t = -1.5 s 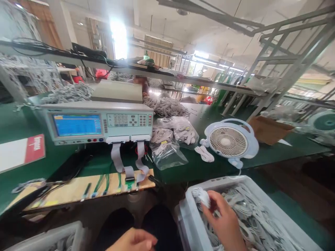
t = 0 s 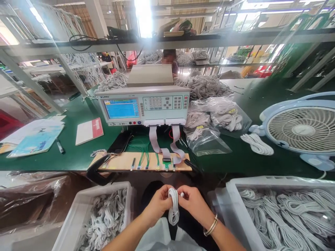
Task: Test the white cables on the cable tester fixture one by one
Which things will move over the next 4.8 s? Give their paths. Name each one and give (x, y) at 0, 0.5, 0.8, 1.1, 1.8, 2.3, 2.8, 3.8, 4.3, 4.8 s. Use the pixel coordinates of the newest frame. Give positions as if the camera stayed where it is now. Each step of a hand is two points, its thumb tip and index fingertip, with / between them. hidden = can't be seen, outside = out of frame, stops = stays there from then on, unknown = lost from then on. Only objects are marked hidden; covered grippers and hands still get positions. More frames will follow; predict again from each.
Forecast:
coiled white cable: (173, 206) (179, 211) (176, 215) (178, 189) (174, 186) (175, 186) (173, 184) (165, 200) hidden hidden
coiled white cable: hidden hidden hidden hidden hidden hidden hidden hidden (256, 202) (207, 212)
left hand: (177, 198)/(176, 193) (177, 200)/(177, 201) (180, 205)/(180, 201) (173, 183)/(173, 183) (167, 175)/(167, 179) (169, 174)/(167, 180) (166, 170)/(172, 174) (172, 203)/(171, 192) unknown
right hand: (177, 196)/(176, 198) (182, 190)/(178, 191) (179, 204)/(176, 197) (182, 182)/(181, 178) (175, 174)/(171, 174) (178, 179)/(176, 177) (176, 175)/(173, 176) (182, 198)/(180, 203) (254, 198)/(257, 198) (224, 242)/(220, 238)

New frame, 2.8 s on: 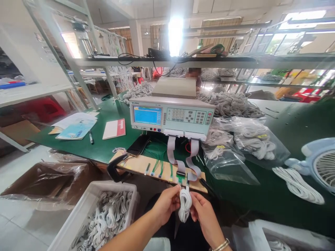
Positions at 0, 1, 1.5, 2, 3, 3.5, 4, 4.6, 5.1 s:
coiled white cable: (185, 204) (174, 219) hidden hidden hidden hidden hidden hidden hidden
coiled white cable: hidden hidden outside (225, 250) (183, 221) (188, 248) (192, 214) (187, 209) (189, 211)
left hand: (180, 186)/(185, 191) (182, 225)/(181, 212) unknown
right hand: (190, 194)/(186, 195) (194, 223)/(191, 228) outside outside (194, 212)/(190, 206) (195, 227)/(193, 225) (192, 198)/(190, 198) (192, 189)/(187, 191) (190, 194)/(187, 193)

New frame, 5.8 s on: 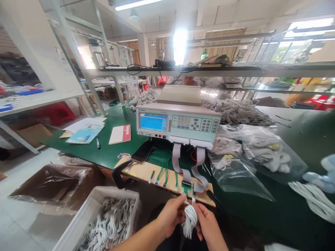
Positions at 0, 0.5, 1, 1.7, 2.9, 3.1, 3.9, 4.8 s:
coiled white cable: (189, 219) (189, 218) (188, 222) (190, 225) (182, 242) hidden hidden hidden
coiled white cable: hidden hidden hidden hidden hidden hidden outside (183, 235)
left hand: (183, 194)/(191, 202) (185, 195)/(190, 202) (184, 198)/(190, 206) (183, 197)/(188, 206) (192, 238)/(186, 209) unknown
right hand: (191, 202)/(187, 206) (189, 200)/(185, 203) (190, 207)/(192, 213) (194, 203)/(192, 210) (186, 226)/(183, 237) outside outside (192, 227)/(193, 236)

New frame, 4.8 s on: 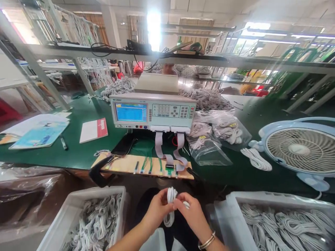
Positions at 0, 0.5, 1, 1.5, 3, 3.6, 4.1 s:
coiled white cable: (170, 206) (182, 202) (179, 195) (177, 192) (174, 194) (177, 192) (177, 192)
coiled white cable: (186, 206) (189, 214) (183, 203) hidden hidden (182, 206) (183, 206)
left hand: (178, 207)/(175, 191) (182, 205)/(184, 199) (172, 185)/(173, 189) (172, 180)/(171, 185) (169, 180)/(177, 186) stops
right hand: (177, 198)/(179, 205) (181, 188)/(180, 188) (179, 182)/(177, 183) (180, 186)/(177, 183) (179, 183)/(176, 187) (177, 184)/(175, 180) (178, 184)/(174, 179)

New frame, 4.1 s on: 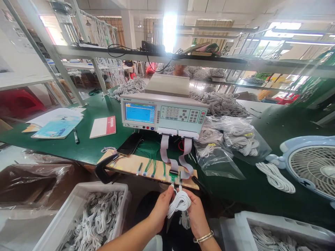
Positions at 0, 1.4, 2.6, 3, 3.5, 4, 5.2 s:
coiled white cable: (179, 203) (170, 207) hidden hidden hidden hidden hidden
coiled white cable: (185, 220) hidden (184, 229) (187, 220) (174, 214) (176, 212) (169, 239)
left hand: (171, 187)/(178, 198) (178, 212)/(174, 189) (180, 204)/(178, 200) (174, 193)/(174, 196) (173, 188)/(171, 193) (174, 190)/(173, 192) (172, 208)/(175, 206)
right hand: (181, 194)/(178, 187) (169, 199)/(167, 206) (186, 205)/(183, 197) (181, 191)/(178, 189) (185, 195)/(182, 193) (186, 197)/(183, 193) (171, 204)/(168, 211)

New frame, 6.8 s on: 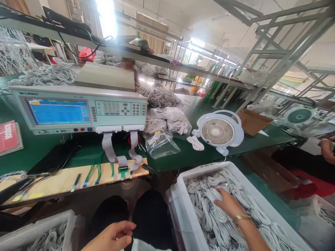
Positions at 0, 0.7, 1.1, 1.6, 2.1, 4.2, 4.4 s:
coiled white cable: (216, 196) (124, 207) (126, 214) (124, 205) (128, 198) (108, 228) hidden
coiled white cable: hidden (145, 215) (141, 214) (136, 212) (134, 197) hidden (125, 224)
left hand: (132, 237)/(137, 228) (128, 199)/(127, 190) (128, 196)/(129, 185) (124, 185)/(129, 185) (121, 180)/(122, 183) (118, 194)/(125, 195) (101, 226)/(99, 219)
right hand: (216, 199)/(216, 189) (140, 187)/(139, 193) (134, 194)/(132, 189) (131, 187)/(130, 187) (130, 176)/(128, 176) (114, 208)/(121, 211) (120, 193)/(120, 200)

